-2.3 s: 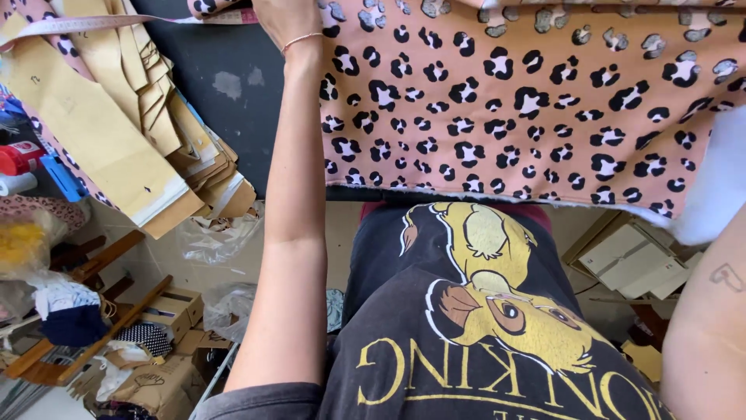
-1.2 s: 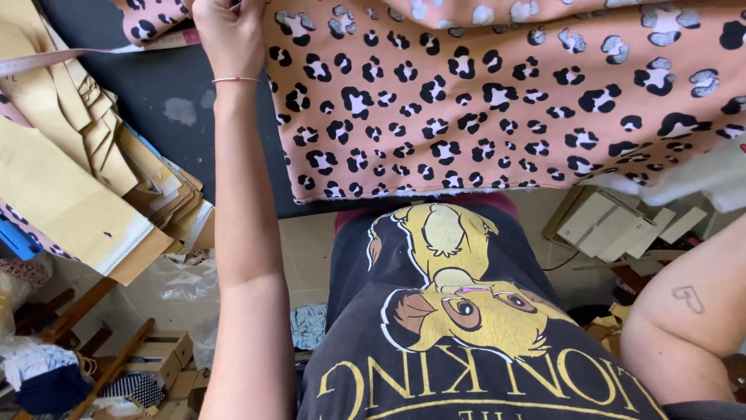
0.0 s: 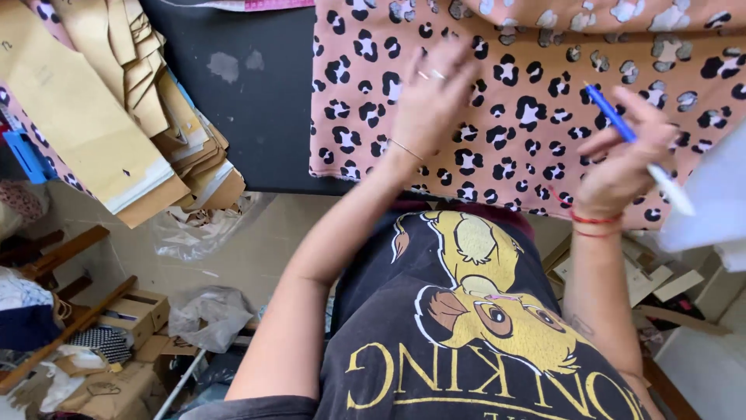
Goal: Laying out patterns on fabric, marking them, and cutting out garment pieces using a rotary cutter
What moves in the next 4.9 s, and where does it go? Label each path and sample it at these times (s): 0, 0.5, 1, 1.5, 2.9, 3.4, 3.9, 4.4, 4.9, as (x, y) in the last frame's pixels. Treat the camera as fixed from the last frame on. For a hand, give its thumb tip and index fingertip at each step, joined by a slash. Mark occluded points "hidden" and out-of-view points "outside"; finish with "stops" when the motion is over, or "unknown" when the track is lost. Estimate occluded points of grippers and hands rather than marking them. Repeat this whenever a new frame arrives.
blue and white pen: (636, 145) (503, 136) (332, 148) (200, 136) (91, 11) (120, 15) (115, 16) (107, 1) outside
stack of brown paper patterns: (111, 111) (111, 111) (111, 111) (111, 111) outside outside outside outside (4, 94)
left hand: (458, 80)/(475, 63) (354, 120)/(318, 86) (212, 169)/(199, 152) (128, 188)/(90, 159) outside outside (127, 123)/(117, 105) (82, 91)/(44, 72) (33, 102)/outside
right hand: (664, 142)/(615, 99) (471, 140)/(490, 99) (301, 146)/(294, 129) (198, 151)/(194, 150) (71, 19)/(62, 19) (95, 43)/(107, 14) (105, 44)/(109, 29) (101, 18)/(85, 4) (126, 31)/(122, 1)

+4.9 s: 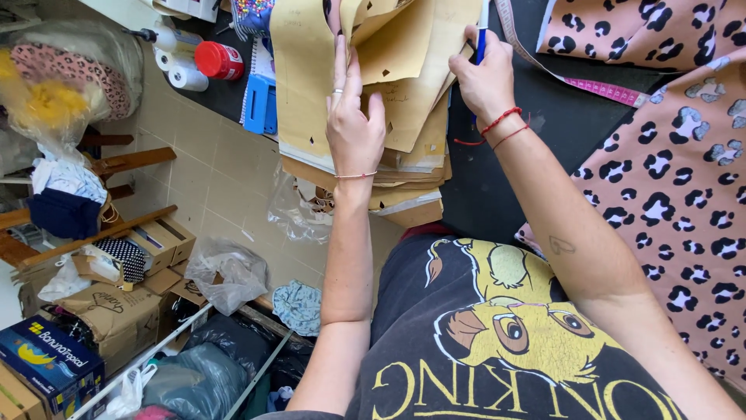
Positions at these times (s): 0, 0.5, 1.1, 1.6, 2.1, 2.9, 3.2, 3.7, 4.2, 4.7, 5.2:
blue and white pen: (481, 37) (460, 40) (542, 90) (506, 63) (478, 91) (484, 71) (484, 71) (492, 66) (490, 66) (487, 67) (483, 69)
stack of brown paper patterns: (367, 87) (364, 89) (425, 75) (427, 66) (410, 45) (442, 42) (445, 37) (434, 42) (435, 38) (433, 44) (444, 30)
left hand: (371, 98)/(356, 50) (350, 109)/(362, 99) (481, 151)/(498, 152) (346, 89)/(304, 72) (441, 120)/(445, 66) (334, 105)/(303, 97) (354, 88)/(333, 85) (431, 100)/(446, 57) (389, 101)/(344, 73) (360, 75)/(340, 65) (378, 110)/(366, 56)
right hand: (458, 62)/(465, 34) (433, 21)/(430, 35) (525, 103)/(517, 98) (462, 91)/(490, 51) (465, 56)/(461, 32) (457, 86)/(476, 55) (456, 87)/(476, 54) (466, 79)/(482, 53) (464, 77)/(481, 48) (461, 78)/(478, 50) (456, 79)/(477, 51)

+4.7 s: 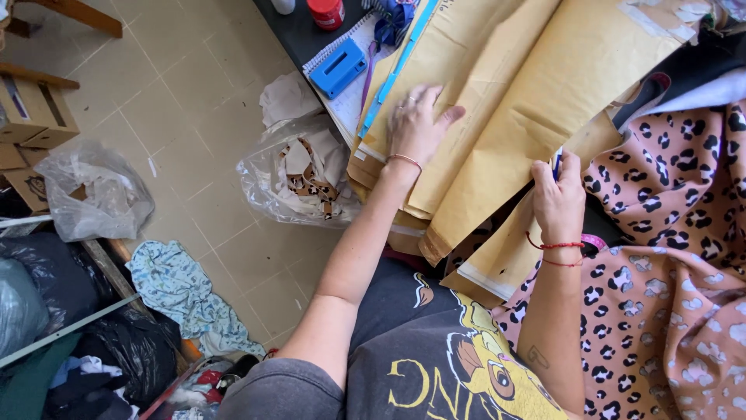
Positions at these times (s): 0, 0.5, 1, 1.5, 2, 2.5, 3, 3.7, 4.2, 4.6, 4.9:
stack of brown paper patterns: (501, 123) (521, 118) (531, 147) (519, 130) (500, 96) (495, 110) (490, 111) (491, 118) (494, 117) (495, 116) (501, 120)
blue paper pattern pieces: (399, 68) (399, 68) (465, 86) (488, 67) (549, 113) (580, 100) (553, 115) (613, 109) (616, 116) (594, 100) (599, 104)
left hand: (464, 108)/(441, 88) (464, 143)/(487, 100) (430, 138)/(414, 90) (469, 172)/(476, 135) (448, 118)/(442, 114) (512, 196)/(515, 164) (430, 148)/(418, 103) (530, 227)/(541, 178) (444, 173)/(474, 126) (514, 221)/(503, 156) (493, 205)/(493, 153)
right hand: (540, 161)/(554, 150) (537, 160)/(553, 150) (554, 164)/(569, 146) (545, 141)/(566, 141) (539, 165)/(586, 128) (537, 134)/(589, 123) (531, 160)/(575, 127) (555, 159)/(574, 141) (562, 160)/(573, 144) (550, 162)/(566, 150) (539, 159)/(572, 137)

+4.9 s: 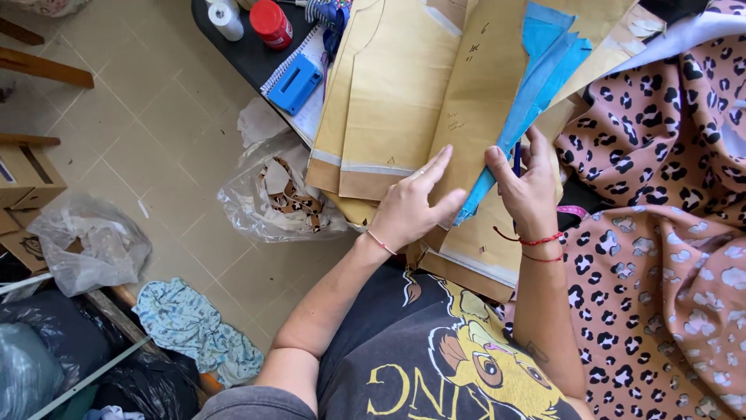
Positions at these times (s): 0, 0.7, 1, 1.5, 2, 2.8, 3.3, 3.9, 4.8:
stack of brown paper patterns: (455, 111) (450, 112) (454, 111) (514, 101) (515, 99) (455, 108) (442, 100) (441, 114) (437, 108)
blue paper pattern pieces: (539, 82) (561, 82) (564, 68) (576, 67) (577, 74) (573, 75) (551, 65) (559, 68) (557, 78)
left hand: (460, 195)/(453, 145) (354, 141)/(307, 106) (363, 134)/(353, 100) (468, 169)/(483, 146) (481, 181)/(488, 167) (344, 89)/(334, 96) (495, 192)/(473, 121) (387, 144)/(392, 109) (473, 193)/(457, 125)
right hand: (498, 143)/(527, 116) (511, 158)/(527, 127) (508, 156)/(543, 94) (498, 131)/(525, 97) (508, 127)/(527, 100) (514, 142)/(510, 137) (506, 138)/(519, 104) (508, 141)/(524, 105) (484, 144)/(517, 107)

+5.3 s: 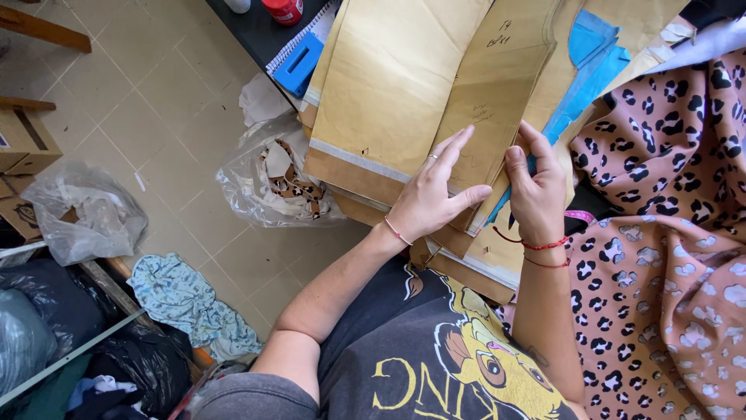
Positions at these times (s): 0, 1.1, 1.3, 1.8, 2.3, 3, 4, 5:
blue and white pen: hidden hidden hidden (552, 164) (545, 162) (535, 158) (576, 304) outside
stack of brown paper patterns: (455, 105) (450, 106) (453, 105) (458, 106) (456, 107) (461, 97) (572, 178) (579, 231)
blue paper pattern pieces: (586, 79) (587, 80) (586, 77) (582, 85) (573, 84) (556, 79) (362, 108) (362, 108)
taped brown paper pattern piece: hidden hidden hidden hidden hidden hidden (319, 91) outside
left hand: (492, 186)/(475, 124) (505, 208)/(484, 125) (407, 148)/(434, 85) (494, 192)/(495, 147) (470, 183)/(485, 132) (468, 191)/(448, 129) (390, 135)/(364, 165) (585, 344)/(643, 361)
right hand: (513, 141)/(519, 115) (520, 150)/(539, 115) (535, 156)/(573, 124) (530, 156)/(569, 123) (527, 153)/(566, 121) (509, 151)/(550, 114) (573, 301)/(558, 285) outside

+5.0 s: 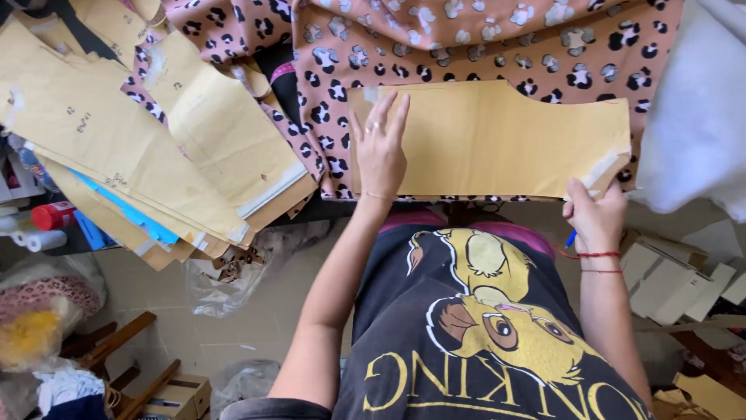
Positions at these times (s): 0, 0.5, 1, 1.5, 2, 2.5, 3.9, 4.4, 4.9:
pink leopard-print fabric: (490, 70) (490, 70) (490, 70) (490, 70) (478, 100) (474, 109) (428, 92) (436, 104) (428, 93)
blue and white pen: (572, 238) (620, 181) (607, 181) (591, 167) (645, 170) (646, 168) (591, 170) (603, 165) (596, 165)
stack of brown paper patterns: (152, 140) (139, 156) (144, 166) (140, 176) (158, 132) stops
blue paper pattern pieces: (126, 210) (126, 210) (127, 212) (106, 201) (115, 197) stops
taped brown paper pattern piece: (490, 140) (469, 142) (448, 141) (433, 140) (400, 130) stops
left hand: (380, 140)/(405, 98) (313, 167)/(310, 144) (290, 177)/(271, 152) (240, 182)/(233, 145) (314, 146)/(302, 152) (306, 78)/(295, 79) (289, 126)/(280, 135) (306, 180)/(294, 182) (297, 184)/(285, 183)
right hand: (573, 181)/(582, 180) (600, 168)/(604, 178) (583, 171)/(594, 188) (567, 173)/(580, 177) (614, 172)/(639, 160) (633, 177)/(642, 194) (573, 171)/(584, 191) (579, 167)/(592, 175) (573, 168)/(584, 171)

